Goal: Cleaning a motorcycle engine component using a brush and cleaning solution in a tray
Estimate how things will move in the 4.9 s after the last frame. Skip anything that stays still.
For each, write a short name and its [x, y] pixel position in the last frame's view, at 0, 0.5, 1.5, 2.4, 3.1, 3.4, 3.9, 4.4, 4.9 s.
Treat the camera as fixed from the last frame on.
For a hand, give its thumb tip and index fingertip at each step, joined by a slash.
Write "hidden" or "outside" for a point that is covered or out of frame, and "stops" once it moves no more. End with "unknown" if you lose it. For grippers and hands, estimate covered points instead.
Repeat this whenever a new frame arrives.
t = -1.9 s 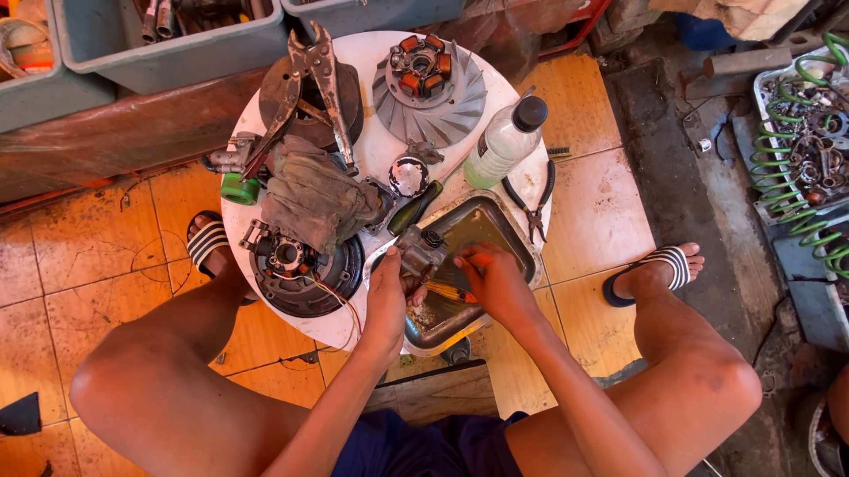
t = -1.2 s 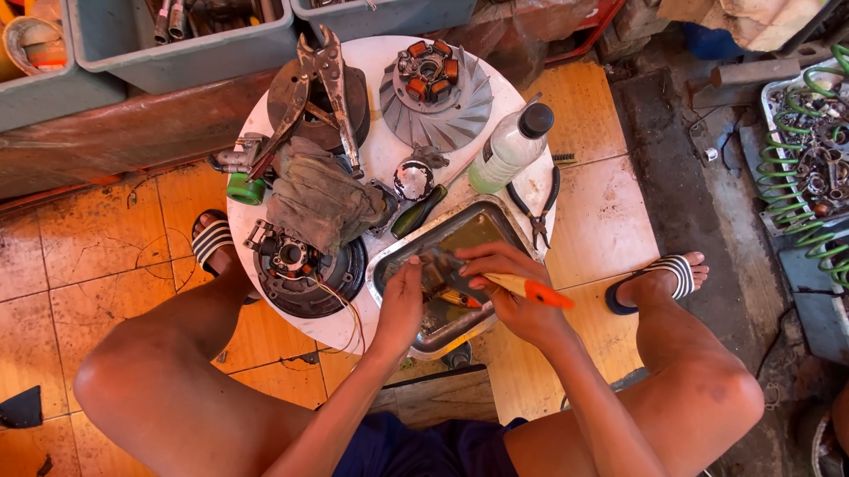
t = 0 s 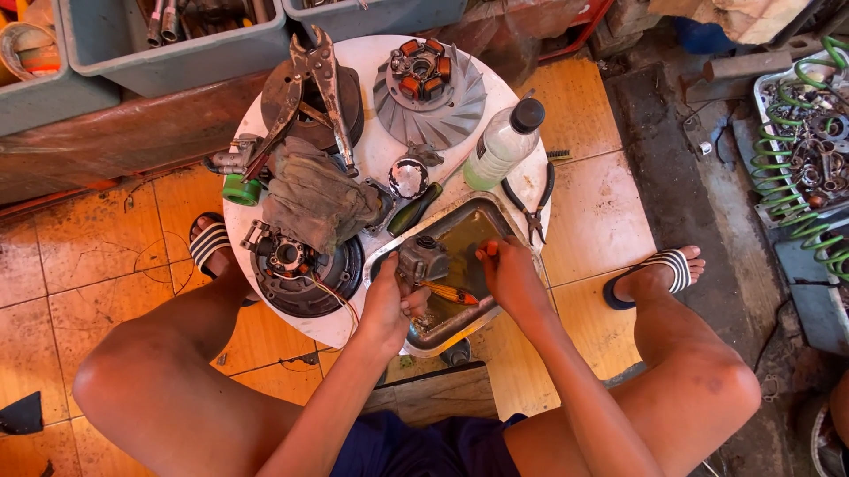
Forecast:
small grey metal carburetor body: [423, 261] [411, 256] [417, 265] [422, 259] [426, 262] [426, 252] [449, 262] [452, 263] [443, 261]
paintbrush with orange-tipped wooden handle: [488, 252] [499, 265] [483, 270] [515, 244] [503, 243] [506, 235] [509, 243] [507, 253] [497, 270]
left hand: [395, 258]/[418, 267] [387, 259]/[416, 256] [392, 267]/[416, 269] [404, 248]/[430, 261] [412, 259]/[421, 261] [427, 265]/[435, 259] [446, 281]/[444, 292] [447, 279]/[450, 285] [439, 274]/[445, 278]
right hand: [485, 255]/[481, 256] [458, 260]/[454, 259] [455, 269]/[451, 265] [487, 238]/[478, 242] [492, 244]/[495, 248] [484, 234]/[478, 234] [482, 244]/[478, 250] [475, 251]/[470, 257] [465, 268]/[465, 266]

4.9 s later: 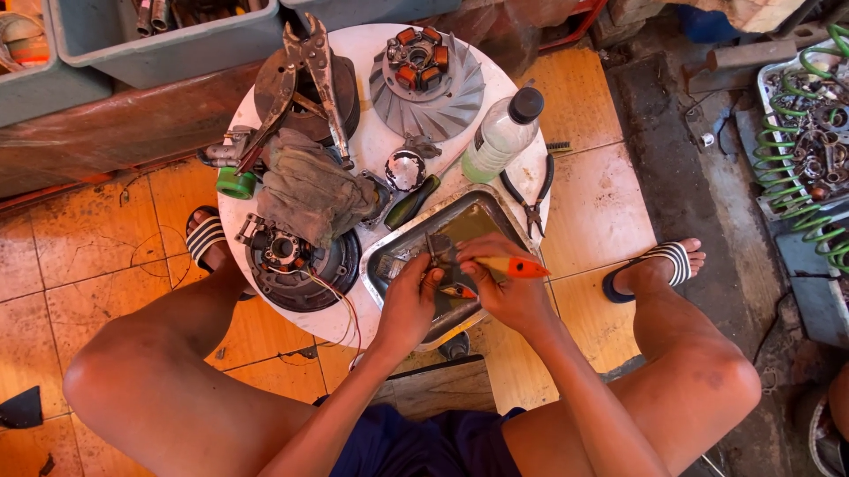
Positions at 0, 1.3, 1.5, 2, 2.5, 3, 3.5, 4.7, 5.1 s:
small grey metal carburetor body: [442, 254] [435, 255] [439, 256] [434, 262] [438, 267] [435, 258] [429, 251] [443, 254] [425, 253]
paintbrush with orange-tipped wooden handle: [496, 264] [510, 238] [509, 225] [520, 228] [496, 256] [494, 240] [509, 234] [523, 223] [496, 247]
left hand: [437, 268]/[443, 272] [421, 253]/[421, 250] [416, 256]/[437, 261] [417, 260]/[431, 259] [418, 264]/[431, 262] [416, 259]/[433, 259] [426, 264]/[438, 271] [439, 266]/[451, 267] [441, 271]/[437, 256]
right hand: [464, 261]/[463, 259] [476, 241]/[472, 243] [496, 227]/[496, 232] [492, 232]/[481, 239] [466, 256]/[459, 261] [487, 240]/[487, 243] [477, 236]/[470, 245] [497, 225]/[492, 230] [484, 240]/[484, 240]

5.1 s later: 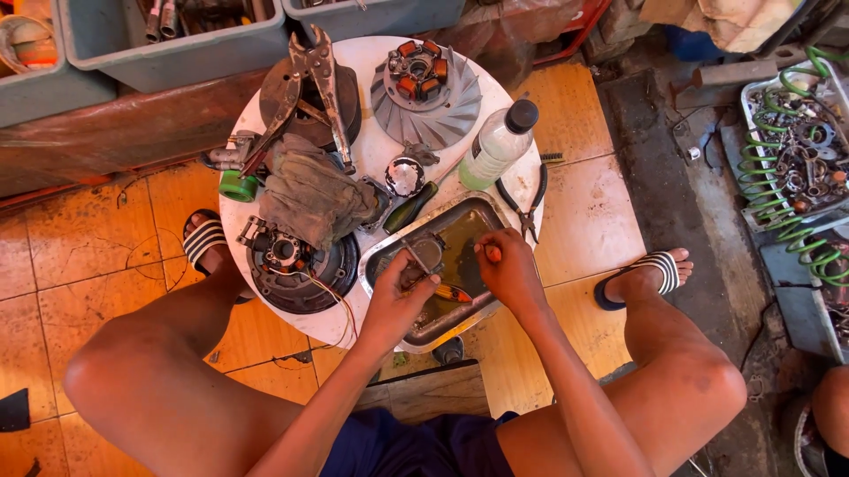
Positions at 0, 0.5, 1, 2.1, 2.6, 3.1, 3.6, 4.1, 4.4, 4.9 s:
small grey metal carburetor body: [423, 256] [433, 265] [437, 257] [442, 267] [440, 263] [439, 266] [438, 266] [431, 270] [432, 268] [427, 262]
paintbrush with orange-tipped wooden handle: [491, 252] [496, 257] [526, 255] [508, 271] [509, 268] [524, 260] [489, 263] [495, 280] [495, 286] [506, 265]
left hand: [438, 274]/[435, 259] [431, 270]/[443, 266] [442, 282]/[447, 270] [434, 286]/[429, 296] [434, 287]/[426, 298] [431, 280]/[426, 291] [435, 281]/[439, 291] [421, 267]/[437, 275] [421, 263]/[439, 271] [414, 264]/[432, 273]
right hand: [479, 246]/[480, 246] [482, 250]/[484, 248] [501, 240]/[493, 243] [475, 265]/[473, 274] [475, 260]/[475, 275] [493, 249]/[489, 268] [472, 249]/[475, 257] [463, 271]/[463, 276] [456, 280]/[455, 287] [476, 256]/[470, 263]

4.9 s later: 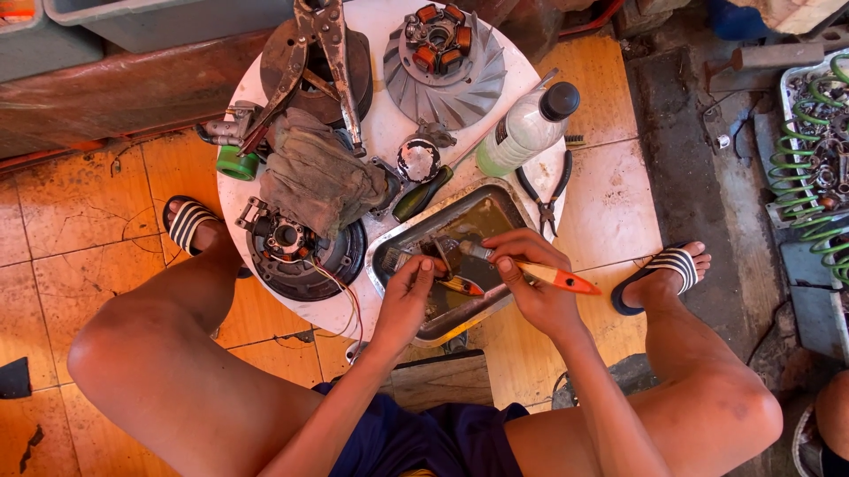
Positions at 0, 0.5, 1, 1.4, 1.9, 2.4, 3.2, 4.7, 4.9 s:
small grey metal carburetor body: [440, 256] [449, 259] [430, 257] stops
paintbrush with orange-tipped wooden handle: [529, 268] [513, 256] [528, 268] [516, 280] [514, 255] [505, 290] [504, 260] [510, 255] [490, 266]
left hand: [426, 258]/[445, 267] [432, 258]/[445, 270] [428, 257]/[435, 269] [426, 254]/[431, 269] [420, 253]/[423, 260] [403, 251]/[407, 256] [403, 251]/[407, 258] [416, 256]/[422, 262] [406, 253]/[413, 259]
right hand: [497, 256]/[490, 263] [495, 245]/[496, 249] [496, 252]/[484, 267] [482, 266]/[473, 278] [497, 241]/[499, 248] [472, 274]/[461, 280] [490, 245]/[490, 249] [489, 241]/[489, 242] [478, 253]/[480, 252]

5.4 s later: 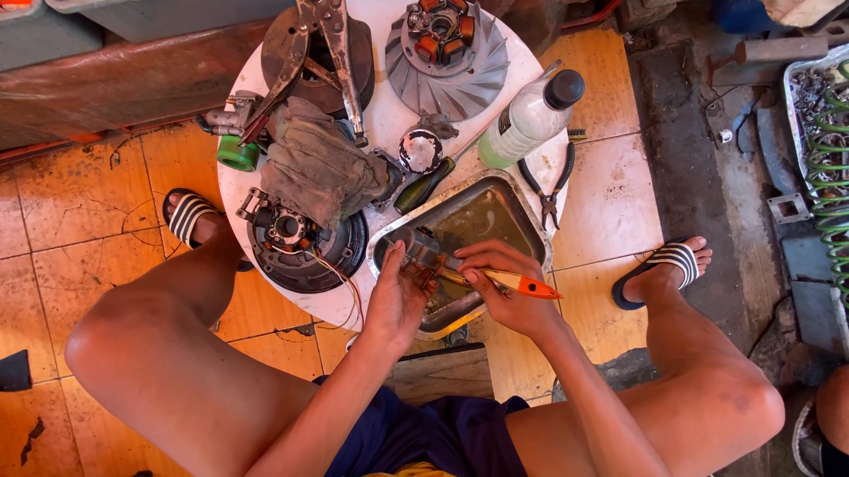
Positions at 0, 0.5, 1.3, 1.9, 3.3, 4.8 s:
small grey metal carburetor body: [423, 256] [431, 256] [426, 260] [431, 249] [463, 264] [454, 264]
paintbrush with orange-tipped wooden handle: [500, 276] [505, 256] [526, 255] [503, 250] [537, 243] [536, 244]
left hand: [399, 243]/[402, 251] [411, 246]/[418, 252] [400, 249]/[431, 253] [429, 257]/[436, 252] [456, 280]/[452, 293] [444, 276]/[452, 283]
right hand: [467, 267]/[458, 269] [484, 240]/[481, 242] [502, 240]/[484, 248] [492, 233]/[491, 233] [508, 236]/[498, 244] [505, 238]/[496, 246]

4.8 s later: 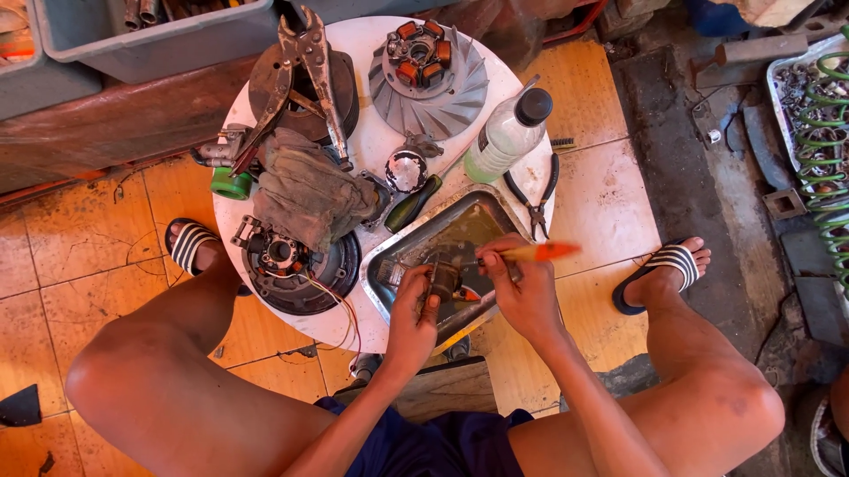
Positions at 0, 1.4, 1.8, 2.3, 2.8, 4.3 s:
small grey metal carburetor body: [443, 278] [444, 281] [432, 283] [432, 282] [420, 270] [417, 269]
paintbrush with orange-tipped wooden handle: [520, 254] [513, 255] [513, 258] [509, 258] [511, 250] [485, 275]
left hand: [434, 291]/[443, 298] [436, 290]/[446, 296] [430, 282]/[439, 294] [429, 282]/[435, 294] [409, 273]/[423, 282] [410, 269]/[426, 281]
right hand: [489, 251]/[481, 259] [482, 259]/[475, 270] [480, 259]/[473, 269] [474, 258]/[471, 263] [479, 243]/[469, 247] [454, 269]/[442, 271]

